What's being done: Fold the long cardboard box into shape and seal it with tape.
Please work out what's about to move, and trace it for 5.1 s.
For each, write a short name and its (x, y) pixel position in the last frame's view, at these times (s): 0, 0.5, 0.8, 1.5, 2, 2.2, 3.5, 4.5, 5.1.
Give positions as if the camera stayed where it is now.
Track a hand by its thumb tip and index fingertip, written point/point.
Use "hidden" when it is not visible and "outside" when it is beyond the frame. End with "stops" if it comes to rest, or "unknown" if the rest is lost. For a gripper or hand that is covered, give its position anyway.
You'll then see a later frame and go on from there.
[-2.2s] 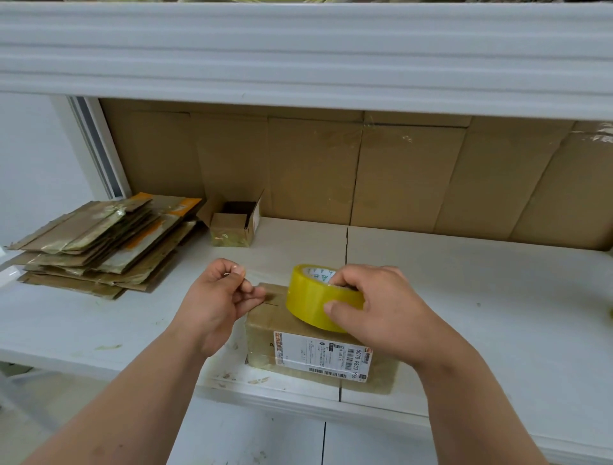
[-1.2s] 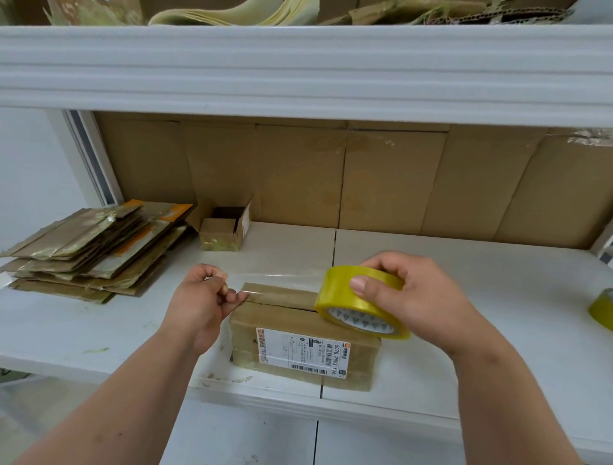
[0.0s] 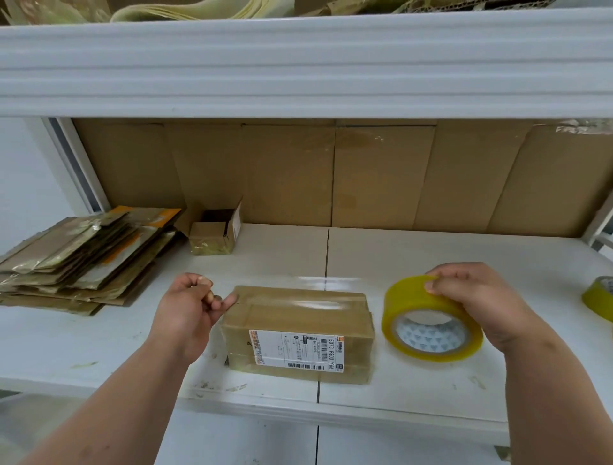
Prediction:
long cardboard box: (299, 334) (299, 334) (299, 334) (299, 334) (299, 334) (307, 333) (283, 283) (271, 275) (269, 262)
yellow tape roll: (431, 319) (426, 326) (422, 335) (410, 339) (409, 340) (408, 340) (333, 358) (296, 357) (283, 344)
left hand: (211, 286)/(213, 283) (207, 288)/(209, 285) (208, 284)/(210, 283) (222, 308)/(218, 317) (223, 276)/(216, 286) (295, 312)/(275, 274) (290, 323)/(310, 292) (270, 296)/(283, 278) (258, 287)/(251, 253)
right hand: (422, 289)/(415, 294) (403, 290)/(420, 306) (398, 298)/(412, 311) (390, 305)/(392, 314) (395, 307)/(387, 306) (394, 306)/(387, 306) (332, 338)/(325, 308) (294, 360)/(289, 345) (288, 347)/(281, 336)

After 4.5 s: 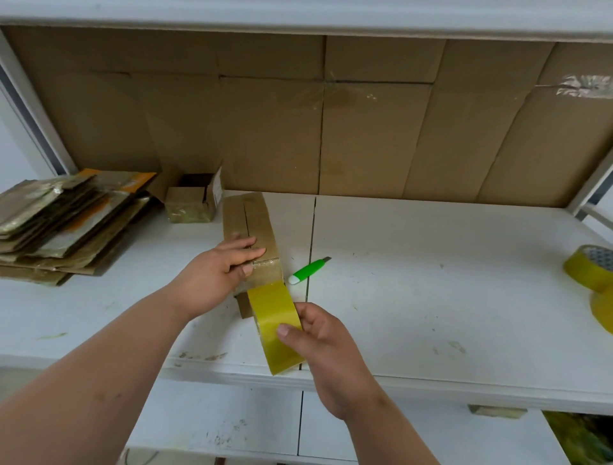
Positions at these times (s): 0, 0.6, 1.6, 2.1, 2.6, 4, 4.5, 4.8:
long cardboard box: (251, 242) (247, 225) stops
yellow tape roll: (278, 326) (264, 313) (271, 315) (267, 311) (267, 313) stops
green utility knife: (309, 270) (309, 270) (313, 265) (329, 275) (283, 254) (314, 290) (326, 292) (334, 293)
left hand: (252, 264)/(266, 245) (238, 255)/(231, 219) (246, 275)/(257, 279) (248, 264)/(261, 278) (249, 269)/(259, 272) (249, 274)/(260, 278) (250, 276)/(261, 279) (257, 266)/(264, 275)
right hand: (276, 329)/(270, 314) (269, 316)/(262, 305) (299, 278)/(300, 270) (339, 282)/(333, 274) (283, 250)/(275, 254) (316, 290)/(314, 282) (264, 262)/(255, 277) (257, 276)/(258, 277)

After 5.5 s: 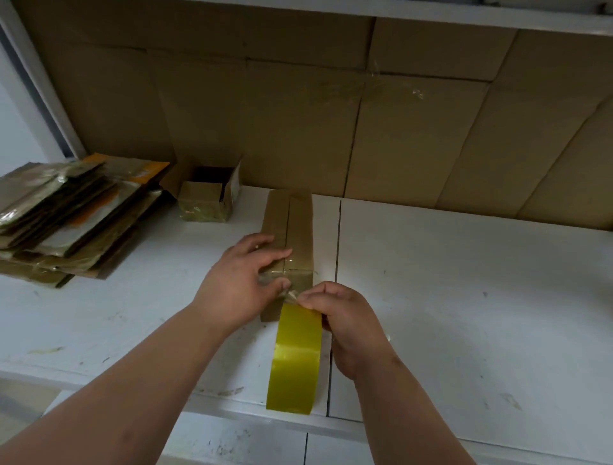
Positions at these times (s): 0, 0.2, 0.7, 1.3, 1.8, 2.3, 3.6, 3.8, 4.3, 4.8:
yellow tape roll: (295, 357) (298, 358) (303, 359) (297, 363) (299, 352) (291, 319) (375, 283) (374, 281) (361, 290) (347, 289)
left hand: (288, 282)/(289, 246) (298, 284)/(285, 254) (275, 275)/(289, 230) (303, 303)/(298, 301) (285, 289)/(279, 302) (243, 266)/(250, 281) (215, 255)/(214, 260) (214, 260)/(217, 265) (235, 271)/(241, 286) (250, 272)/(254, 256)
right hand: (296, 300)/(297, 300) (296, 301)/(297, 302) (300, 302)/(301, 300) (299, 297)/(294, 305) (314, 283)/(309, 262) (305, 329)/(300, 333) (359, 248)/(363, 264) (354, 247)/(359, 262) (339, 261)/(344, 271) (330, 255)/(322, 254)

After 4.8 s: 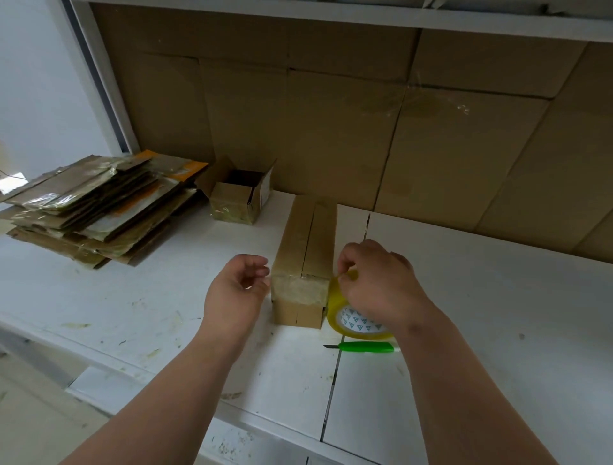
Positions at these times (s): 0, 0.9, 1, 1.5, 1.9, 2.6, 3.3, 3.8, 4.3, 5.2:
long cardboard box: (305, 259) (303, 261) (303, 261) (299, 260) (300, 252) (302, 255) (303, 253) (316, 250) (318, 257) (327, 277)
yellow tape roll: (359, 309) (351, 316) (348, 318) (349, 317) (342, 317) (346, 316) (355, 303) (300, 315) (286, 319) (275, 346)
left hand: (263, 278)/(268, 262) (284, 276)/(286, 263) (284, 273)/(287, 257) (278, 273)/(283, 261) (308, 277)/(283, 264) (287, 278)/(286, 261) (325, 277)/(282, 251) (281, 264)/(278, 230) (280, 260)/(286, 234) (290, 262)/(299, 235)
right hand: (345, 271)/(336, 269) (323, 277)/(335, 283) (321, 279)/(335, 281) (327, 274)/(334, 283) (306, 272)/(335, 285) (334, 279)/(335, 290) (345, 305)/(363, 271) (287, 317)/(302, 287) (294, 320)/(297, 340) (281, 357)/(266, 363)

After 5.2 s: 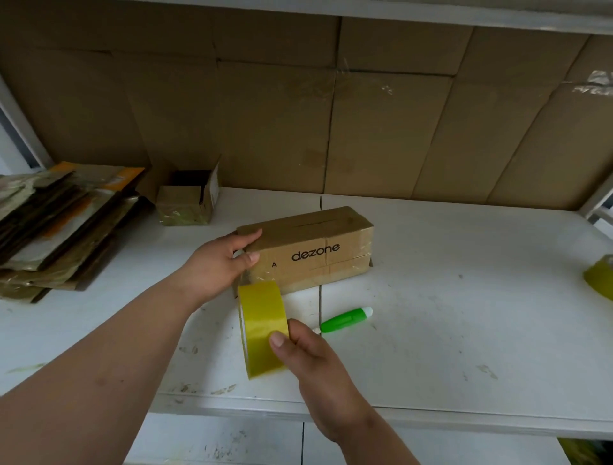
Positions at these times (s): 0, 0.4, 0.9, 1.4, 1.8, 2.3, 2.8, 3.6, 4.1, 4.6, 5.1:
long cardboard box: (305, 251) (317, 258) (317, 258) (317, 258) (317, 258) (317, 258) (317, 258) (317, 258) (317, 258) (317, 258) (325, 247)
yellow tape roll: (263, 328) (260, 335) (262, 342) (259, 342) (258, 340) (257, 342) (257, 342) (251, 346) (253, 349) (256, 344) (261, 348)
green utility knife: (343, 320) (343, 320) (338, 313) (335, 309) (295, 286) (279, 279) (265, 284) (316, 313) hidden hidden hidden
left hand: (258, 251)/(262, 224) (248, 264)/(241, 250) (246, 289)/(256, 298) (248, 296)/(257, 296) (246, 294)/(260, 294) (249, 292)/(260, 292) (250, 291)/(259, 294) (254, 295)/(264, 295) (260, 297)/(273, 300) (223, 270)/(223, 265) (267, 273)/(275, 247)
right hand: (272, 336)/(258, 346) (268, 348)/(258, 353) (302, 336)/(293, 328) (340, 306)/(333, 303) (304, 287)/(295, 274) (276, 276)/(279, 285) (273, 276)/(279, 284) (324, 315)/(315, 306) (267, 287)/(266, 299) (271, 291)/(274, 297) (272, 293)/(280, 303)

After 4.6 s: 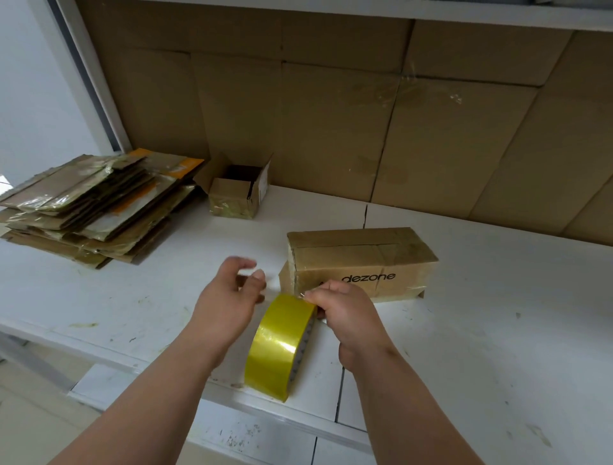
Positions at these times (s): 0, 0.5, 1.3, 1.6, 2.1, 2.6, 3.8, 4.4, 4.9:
long cardboard box: (360, 265) (364, 260) (361, 260) (296, 248) (259, 262) (279, 251) (305, 249) stops
yellow tape roll: (281, 346) (284, 351) (313, 353) (350, 334) (323, 346) (311, 358) (303, 322) (324, 331) (321, 325)
left hand: (259, 266)/(260, 262) (301, 276)/(313, 251) (292, 269)/(301, 250) (231, 249)/(244, 234) (224, 236)/(212, 217) (270, 266)/(257, 227) (266, 266)/(265, 282) (262, 269)/(274, 271) (283, 283)/(289, 247)
right hand: (302, 295)/(305, 302) (303, 297)/(309, 309) (331, 299)/(333, 306) (367, 283)/(368, 286) (323, 291)/(326, 295) (312, 298)/(312, 302) (321, 347)/(308, 345) (345, 342)/(332, 337) (344, 340)/(330, 333)

